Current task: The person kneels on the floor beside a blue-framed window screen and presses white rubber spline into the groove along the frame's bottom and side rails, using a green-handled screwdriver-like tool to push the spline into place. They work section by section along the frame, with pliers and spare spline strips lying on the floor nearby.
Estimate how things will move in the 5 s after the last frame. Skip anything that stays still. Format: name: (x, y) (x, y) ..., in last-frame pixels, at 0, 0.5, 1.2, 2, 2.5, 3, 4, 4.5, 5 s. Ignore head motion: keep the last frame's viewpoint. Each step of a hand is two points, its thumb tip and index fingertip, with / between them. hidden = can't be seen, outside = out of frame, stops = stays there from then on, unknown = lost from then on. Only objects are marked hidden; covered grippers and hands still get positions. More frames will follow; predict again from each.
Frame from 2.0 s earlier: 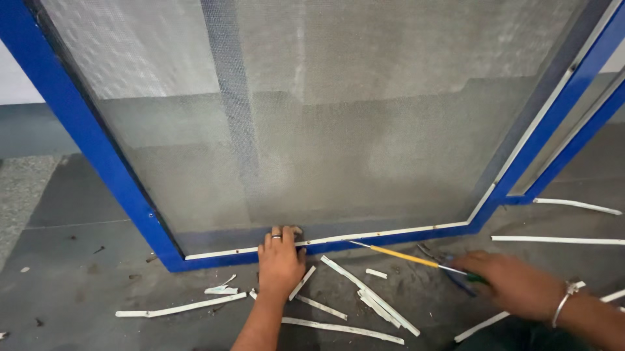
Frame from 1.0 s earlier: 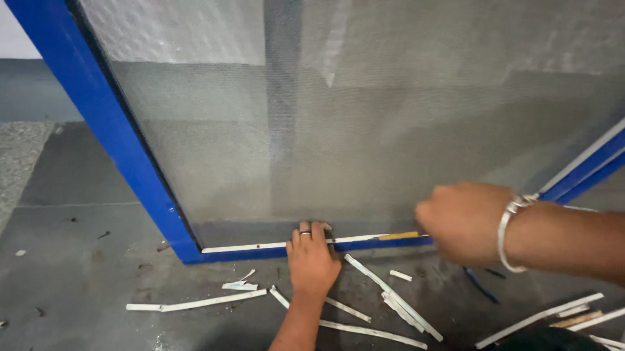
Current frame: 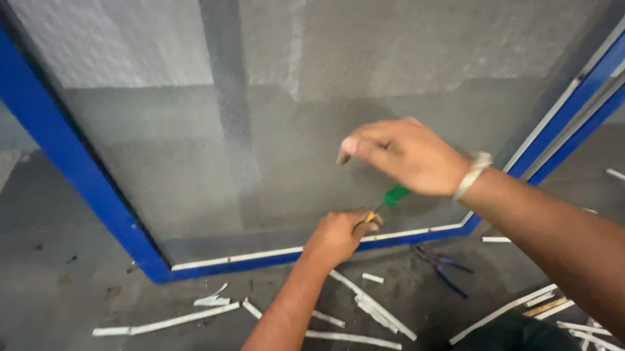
green-handled screwdriver with yellow shaft: (376, 211) (410, 255) (385, 249) (399, 244) (398, 231) (396, 209) (395, 215) (403, 204) (395, 212)
left hand: (373, 224)/(377, 218) (314, 241)/(315, 228) (318, 224)/(314, 212) (320, 220)/(319, 208) (315, 214)/(313, 201) (314, 211)/(312, 198) (316, 210)/(314, 196) (321, 209)/(320, 193) (322, 206)/(322, 193)
right hand: (349, 160)/(352, 160) (443, 268)/(426, 260) (398, 255)/(398, 244) (427, 260)/(408, 243) (427, 242)/(413, 236) (427, 215)/(411, 210) (417, 224)/(400, 213) (424, 209)/(406, 200) (424, 220)/(400, 206)

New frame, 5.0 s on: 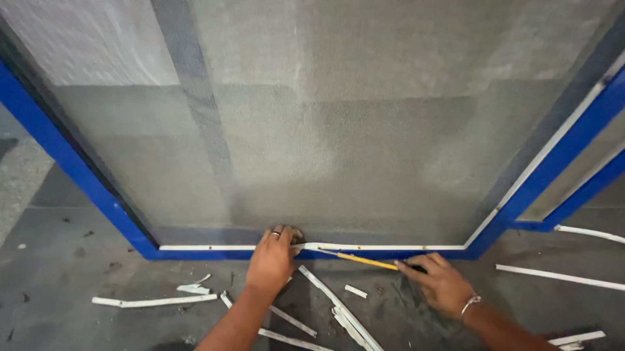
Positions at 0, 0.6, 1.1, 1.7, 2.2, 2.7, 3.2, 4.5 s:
green-handled screwdriver with yellow shaft: (391, 266) (399, 261) (392, 272) (397, 283) (392, 299) (378, 325) (386, 308) (400, 326)
blue-framed window screen: (317, 112) (309, 106) (299, 120) (299, 125) (287, 141) (288, 147) (291, 142) (298, 147)
left hand: (295, 251)/(296, 237) (177, 247)/(116, 242) (163, 263)/(122, 250) (162, 270)/(120, 256) (148, 274)/(111, 267) (147, 271)/(102, 264) (152, 268)/(110, 263) (160, 279)/(112, 275)
right hand: (426, 284)/(397, 261) (438, 283)/(417, 258) (426, 288)/(404, 264) (434, 299)/(418, 287) (416, 299)/(403, 282) (411, 316)/(400, 296) (400, 300)/(386, 282) outside/(418, 332)

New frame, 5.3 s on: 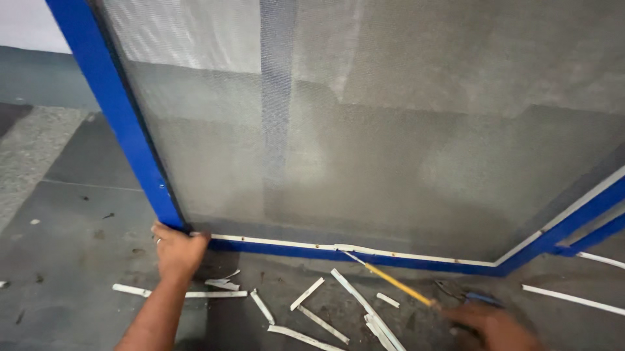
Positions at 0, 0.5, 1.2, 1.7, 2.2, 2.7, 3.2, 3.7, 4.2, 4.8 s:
green-handled screwdriver with yellow shaft: (418, 296) (416, 290) (409, 282) (412, 276) (394, 276) (379, 271) (363, 266) (363, 266) (389, 279) (413, 242)
blue-framed window screen: (356, 112) (355, 114) (357, 108) (359, 100) (373, 80) (365, 83) (368, 89) (365, 93) (366, 94) (355, 94)
left hand: (205, 232)/(158, 222) (207, 232)/(157, 224) (212, 227)/(164, 219) (215, 225)/(164, 213) (215, 208)/(169, 202) (214, 203)/(171, 196) (213, 208)/(169, 200) (211, 209)/(166, 202) stops
right hand: (452, 330)/(436, 303) (450, 323)/(433, 296) (437, 308)/(420, 286) (437, 300)/(426, 275) (422, 288)/(405, 264) (336, 219)/(339, 209) (349, 231)/(337, 213) (338, 225)/(342, 215) (403, 291)/(407, 269) (444, 265)/(436, 246)

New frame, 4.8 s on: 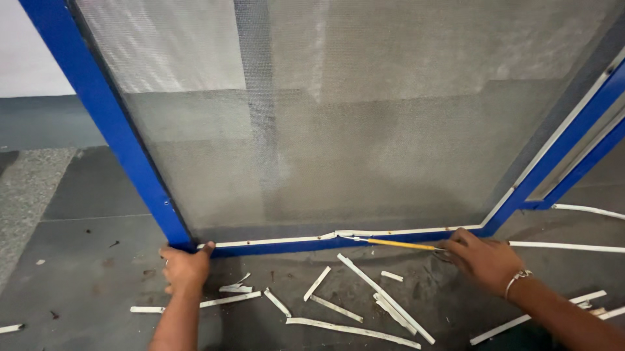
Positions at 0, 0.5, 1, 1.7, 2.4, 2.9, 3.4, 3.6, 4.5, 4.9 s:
green-handled screwdriver with yellow shaft: (418, 246) (407, 233) (397, 238) (398, 235) (397, 221) (395, 258) (395, 250) (396, 241) (385, 227) (387, 225)
blue-framed window screen: (337, 107) (331, 114) (329, 113) (335, 107) (342, 103) (333, 102) (334, 107) (339, 104) (324, 109) (331, 98)
left hand: (212, 245)/(166, 247) (208, 249)/(164, 253) (206, 249)/(162, 254) (209, 245)/(166, 249) (211, 244)/(168, 249) (209, 244)/(166, 248) (213, 244)/(165, 249) (213, 245)/(161, 246) (208, 244)/(164, 248) (223, 237)/(170, 233)
right hand: (451, 262)/(441, 244) (435, 242)/(419, 230) (423, 244)/(413, 234) (441, 240)/(445, 228) (430, 228)/(442, 219) (418, 259)/(429, 231) (427, 252)/(430, 238) (430, 249)/(424, 233) (418, 229)/(407, 220) (453, 218)/(464, 205)

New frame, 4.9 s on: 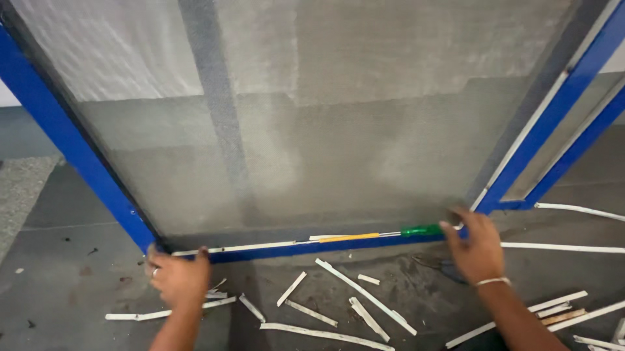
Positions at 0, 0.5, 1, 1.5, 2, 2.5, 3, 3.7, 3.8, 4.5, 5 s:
blue-handled pliers: (444, 268) (457, 269) (445, 252) (465, 235) (489, 238) (456, 259) (479, 259) (446, 261) (512, 270) (430, 268) (429, 293)
left hand: (204, 251)/(149, 249) (376, 235)/(371, 221) (376, 237)/(369, 231) (375, 238)/(370, 230) (375, 236)/(370, 230) (372, 237)/(368, 231) (368, 238)/(366, 232) (370, 245)/(368, 236) (369, 245)/(368, 235) (371, 249)/(370, 235) (194, 253)/(156, 252)
right hand: (440, 228)/(452, 214) (452, 271)/(462, 264) (446, 268)/(441, 259) (448, 256)/(452, 254) (471, 247)/(468, 246) (454, 271)/(453, 270) (445, 262)/(444, 266) (444, 270)/(443, 274) (464, 263)/(460, 267) (428, 290)/(427, 290) (443, 239)/(443, 238)

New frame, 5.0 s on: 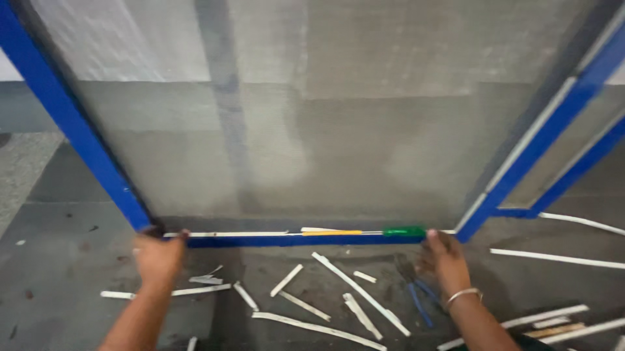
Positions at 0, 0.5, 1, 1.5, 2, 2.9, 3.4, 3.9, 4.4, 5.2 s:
green-handled screwdriver with yellow shaft: (359, 232) (362, 229) (365, 238) (335, 212) (339, 224) (304, 232) (293, 233) (242, 225) (275, 185) (273, 174)
blue-handled pliers: (417, 289) (417, 289) (417, 289) (417, 289) (417, 289) (417, 289) (417, 289) (417, 289) (417, 289) (422, 137)
blue-framed window screen: (308, 107) (310, 112) (315, 110) (319, 111) (320, 103) (344, 97) (346, 101) (334, 102) (328, 96) (328, 96)
left hand: (189, 230)/(152, 227) (175, 235)/(134, 224) (177, 234)/(135, 221) (178, 235)/(136, 224) (175, 228)/(127, 214) (193, 233)/(154, 219) (193, 230)/(154, 218) (195, 238)/(169, 234) (298, 178)/(298, 186) (296, 161)/(289, 185)
right hand: (432, 234)/(433, 235) (418, 208)/(418, 214) (417, 219)/(415, 231) (381, 185)/(388, 190) (394, 205)/(401, 207) (339, 228)/(354, 214) (325, 226)/(338, 212) (253, 210)/(267, 195) (305, 201)/(311, 150) (408, 137)/(421, 109)

